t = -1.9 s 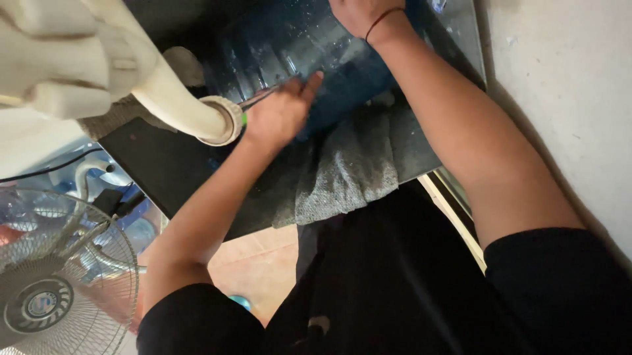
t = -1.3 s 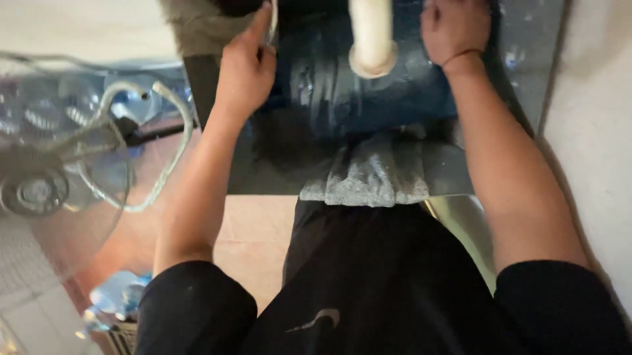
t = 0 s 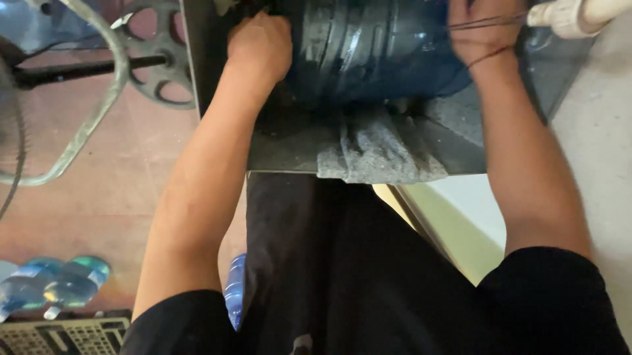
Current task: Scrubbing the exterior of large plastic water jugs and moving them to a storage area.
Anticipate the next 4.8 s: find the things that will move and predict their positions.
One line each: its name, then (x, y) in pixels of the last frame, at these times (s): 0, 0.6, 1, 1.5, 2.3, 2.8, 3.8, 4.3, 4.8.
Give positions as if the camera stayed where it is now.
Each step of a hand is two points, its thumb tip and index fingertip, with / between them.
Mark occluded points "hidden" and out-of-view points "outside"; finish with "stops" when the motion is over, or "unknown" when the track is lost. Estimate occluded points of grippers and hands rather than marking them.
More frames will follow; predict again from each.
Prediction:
large blue plastic water jug: (370, 39) (376, 21) (371, 16) (360, 21) (353, 30) (352, 18) (357, 43) (369, 28) (372, 29)
knife with green handle: hidden hidden hidden hidden hidden hidden (296, 25) (286, 11) (274, 4)
steel wool scourer: hidden hidden hidden hidden hidden hidden (437, 65) outside outside
left hand: (273, 41)/(282, 32) (272, 31)/(274, 30) (268, 39)/(276, 40) (279, 40)/(289, 39) (283, 47)/(288, 38) (277, 31)/(286, 46) (306, 45)/(302, 38) (301, 31)/(292, 19) (297, 21)/(290, 3)

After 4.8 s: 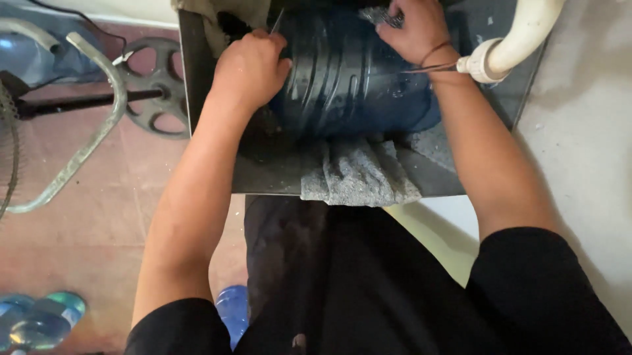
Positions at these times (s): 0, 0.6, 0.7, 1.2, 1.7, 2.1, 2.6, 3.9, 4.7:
large blue plastic water jug: (351, 69) (364, 81) (363, 79) (363, 79) (363, 79) (359, 77) (360, 77) (366, 76) (360, 78)
knife with green handle: (265, 47) (304, 50) (305, 51) (304, 50) (306, 50) (312, 48) (310, 49) (290, 32) (309, 33)
steel wool scourer: (381, 16) (392, 74) (403, 71) (401, 69) (407, 71) (386, 63) (387, 51) (419, 76) (403, 64)
left hand: (285, 62)/(278, 47) (362, 61)/(351, 25) (360, 62)/(347, 28) (361, 61)/(348, 27) (362, 62)/(351, 23) (361, 65)/(349, 31) (361, 67)/(346, 33) (351, 27)/(326, 22) (362, 52)/(336, 33)
right hand: (380, 25)/(396, 19) (389, 79)/(387, 72) (401, 63)/(404, 75) (406, 72)/(395, 71) (412, 66)/(399, 68) (394, 64)/(383, 60) (384, 55)/(384, 54) (414, 86)/(416, 72) (402, 74)/(404, 66)

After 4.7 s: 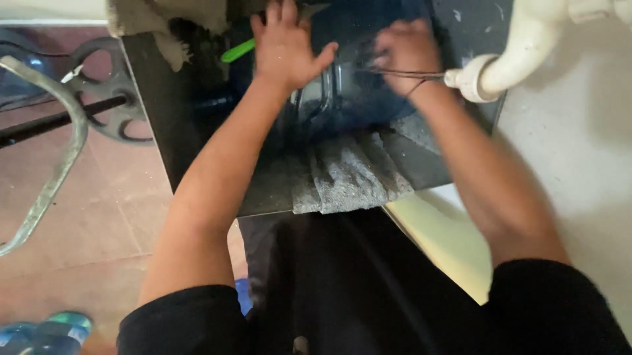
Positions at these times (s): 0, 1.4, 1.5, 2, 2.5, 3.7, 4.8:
knife with green handle: (274, 32) (274, 34) (277, 35) (277, 37) (277, 36) (276, 39) (284, 75)
steel wool scourer: (379, 51) (387, 56) (355, 55) (375, 44) (392, 35) (375, 19) (433, 37)
left hand: (334, 46)/(303, 27) (329, 46)/(302, 30) (331, 47)/(302, 34) (330, 47)/(303, 33) (328, 46)/(303, 31) (325, 46)/(301, 37) (334, 92)/(315, 61)
right hand: (379, 62)/(380, 54) (388, 63)/(387, 59) (356, 62)/(356, 57) (377, 48)/(379, 51) (392, 37)/(395, 36) (380, 22)/(383, 28) (415, 29)/(412, 18)

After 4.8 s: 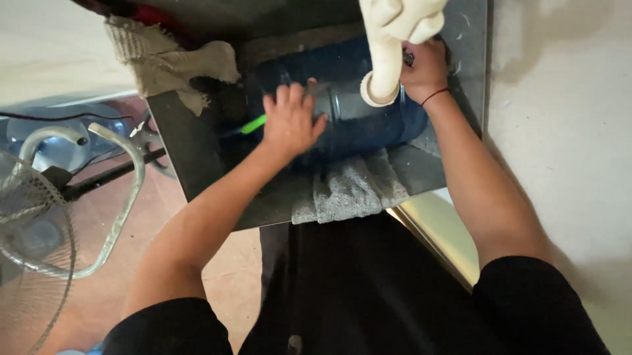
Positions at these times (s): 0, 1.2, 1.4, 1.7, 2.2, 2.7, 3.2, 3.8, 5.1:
knife with green handle: (281, 109) (279, 92) (274, 90) (279, 92) (279, 92) (278, 93) (277, 93) (280, 91) (264, 71)
steel wool scourer: (409, 58) (367, 89) (390, 89) (394, 85) (354, 82) (346, 77) (375, 76) (372, 84) hidden
left hand: (326, 118)/(307, 94) (323, 98)/(303, 70) (319, 95)/(298, 65) (323, 99)/(304, 69) (325, 101)/(306, 68) (323, 100)/(305, 71) (322, 101)/(302, 73) (325, 99)/(306, 70) (304, 59)/(291, 61)
right hand: (390, 54)/(387, 46) (363, 95)/(367, 91) (387, 94)/(391, 90) (392, 88)/(397, 80) (352, 86)/(351, 83) (349, 81)/(347, 79) (373, 78)/(377, 78) (368, 92)/(374, 93) (389, 57)/(407, 38)

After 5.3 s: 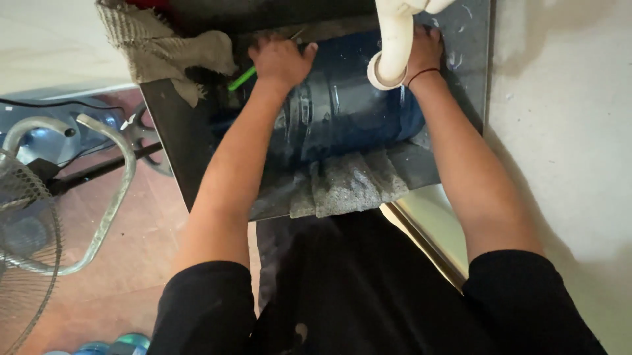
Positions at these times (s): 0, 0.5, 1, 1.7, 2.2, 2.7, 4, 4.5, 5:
knife with green handle: (267, 58) (271, 88) (270, 87) (274, 82) (276, 83) (275, 83) (278, 85) stops
steel wool scourer: hidden (395, 72) (362, 80) (382, 85) (394, 84) (349, 85) (373, 86) (360, 81) (350, 74)
left hand: (314, 46)/(289, 46) (315, 81)/(293, 59) (316, 83)/(295, 73) (318, 88)/(294, 60) (321, 87)/(297, 57) (321, 89)/(296, 60) (321, 90)/(294, 60) stops
right hand: (386, 46)/(398, 33) (396, 79)/(398, 61) (365, 89)/(368, 78) (385, 92)/(384, 81) (392, 90)/(393, 79) (353, 94)/(351, 82) (376, 85)/(377, 83) (357, 89)/(359, 80) (351, 80)/(352, 76)

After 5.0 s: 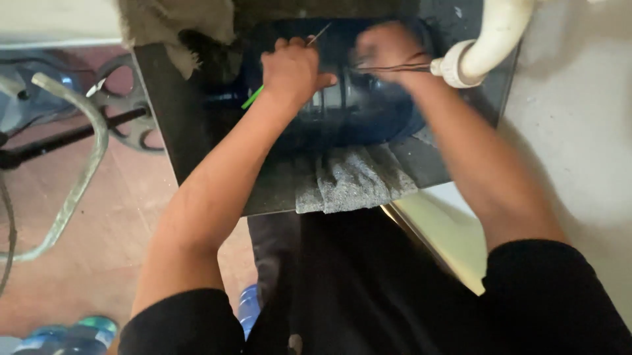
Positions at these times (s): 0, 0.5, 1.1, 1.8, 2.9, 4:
steel wool scourer: (361, 57) (394, 29) (360, 42) (373, 32) (357, 72) (394, 54)
right hand: (362, 64)/(363, 60) (392, 35)/(397, 27) (358, 53)/(357, 43) (372, 40)/(376, 33) (361, 79)/(361, 70) (389, 63)/(398, 54)

